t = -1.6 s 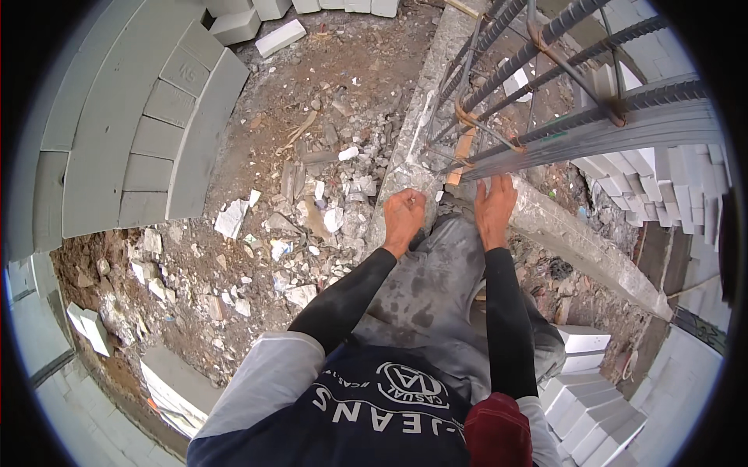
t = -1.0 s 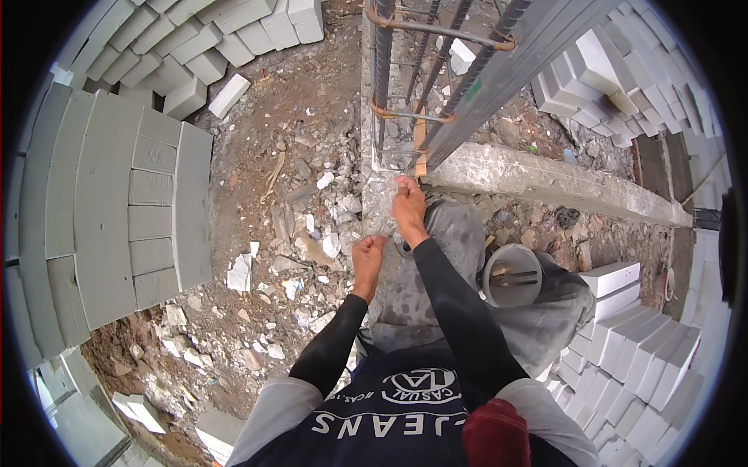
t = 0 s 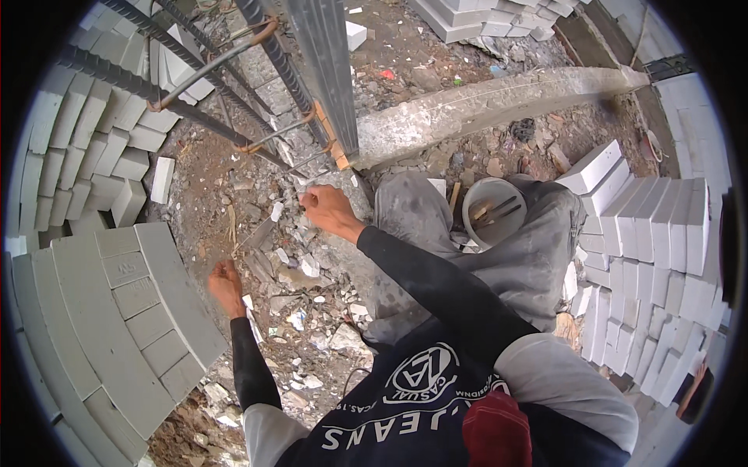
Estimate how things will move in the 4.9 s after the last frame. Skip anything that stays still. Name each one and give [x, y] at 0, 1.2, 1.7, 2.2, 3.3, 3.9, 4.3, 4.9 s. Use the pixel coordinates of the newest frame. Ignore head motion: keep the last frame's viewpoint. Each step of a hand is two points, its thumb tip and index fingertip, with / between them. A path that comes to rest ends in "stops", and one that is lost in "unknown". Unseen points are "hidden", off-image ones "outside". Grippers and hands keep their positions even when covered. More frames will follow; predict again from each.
thin string line: [264, 233] [282, 168] [322, 198] [303, 185] [309, 195] [316, 188] [283, 170] [313, 197]
left hand: [229, 259]/[230, 268] [254, 142]/[247, 142] [307, 193]/[312, 187] [298, 183]/[303, 179] [312, 205]/[312, 197] [312, 204]/[315, 197] [274, 160]/[271, 164] [298, 196]/[302, 197]
right hand: [307, 198]/[307, 200] [311, 174]/[309, 167] [346, 211]/[338, 207] [371, 261]/[381, 264] [320, 191]/[314, 173] [319, 171]/[318, 170] [284, 168]/[284, 177] [324, 207]/[326, 217]

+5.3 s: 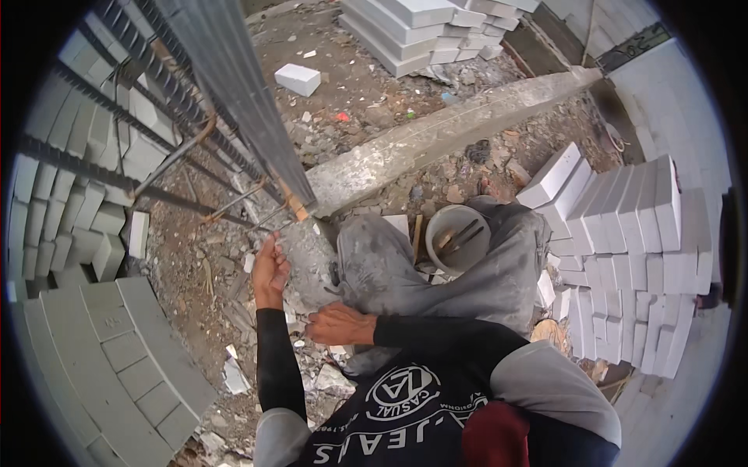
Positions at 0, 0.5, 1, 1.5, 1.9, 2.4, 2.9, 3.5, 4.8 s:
thin string line: [277, 233] [258, 243] [255, 226] [270, 248] [275, 252] [282, 259] [273, 243] [267, 240] [269, 238]
left hand: [270, 237]/[277, 233] [251, 240]/[247, 242] [254, 219]/[252, 217] [264, 256]/[270, 258] [263, 247]/[269, 248] [264, 241]/[272, 243] stops
right hand: [321, 335]/[325, 331] [267, 260]/[269, 242] [267, 222]/[261, 227] [280, 238]/[273, 245] [291, 251]/[296, 252] [300, 280]/[305, 278] [284, 269]/[283, 240] [274, 247]/[276, 250] [274, 244]/[277, 243]

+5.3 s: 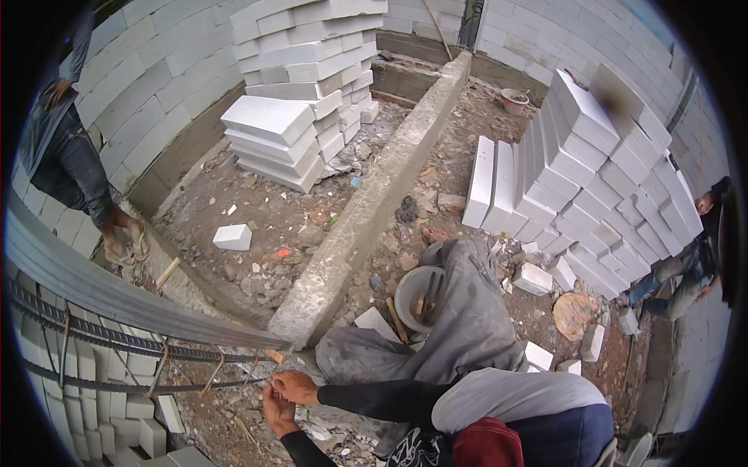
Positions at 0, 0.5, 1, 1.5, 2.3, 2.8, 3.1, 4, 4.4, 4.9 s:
thin string line: [269, 382] [267, 379] [274, 385] [275, 387] [262, 382] [252, 387] [252, 379] hidden hidden hidden
left hand: [263, 385]/[271, 379] [261, 384]/[269, 382] [266, 381]/[270, 379] [266, 383]/[271, 382] [264, 377]/[260, 385] [256, 383]/[257, 395] [254, 374]/[253, 384] [248, 368]/[245, 378] [256, 364]/[252, 376] [251, 369]/[247, 379]
right hand: [274, 382]/[277, 383] [273, 383]/[275, 378] [276, 382]/[282, 384] [276, 383]/[280, 380] [318, 387]/[317, 383] [446, 310]/[448, 298] [472, 303]/[484, 275] [543, 318]/[561, 308] [509, 411]/[511, 407] [496, 420]/[498, 419]

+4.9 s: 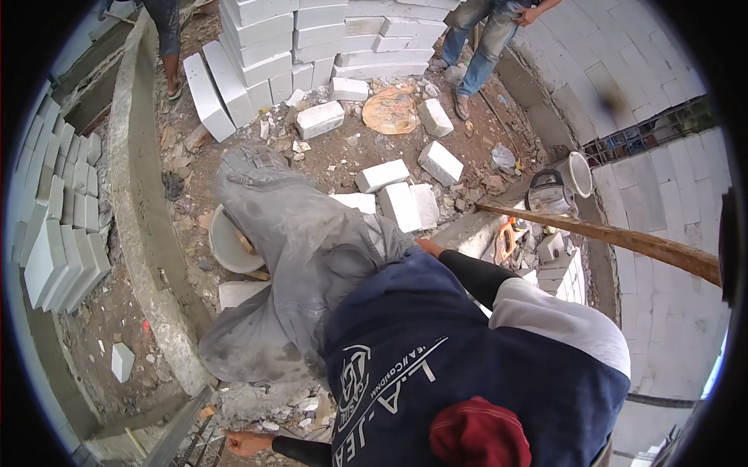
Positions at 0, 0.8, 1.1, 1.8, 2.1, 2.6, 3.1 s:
left hand: [222, 431]/[233, 438] [227, 357]/[221, 384] [246, 357]/[223, 380] [257, 356]/[232, 373] [248, 363]/[231, 377] [246, 371]/[230, 388] [205, 337]/[188, 343]
right hand: [406, 253]/[408, 248] [475, 254]/[491, 244] [426, 284]/[442, 253] [464, 171]/[474, 177] [508, 143]/[501, 152] [487, 155]/[482, 166] [472, 135]/[491, 142]

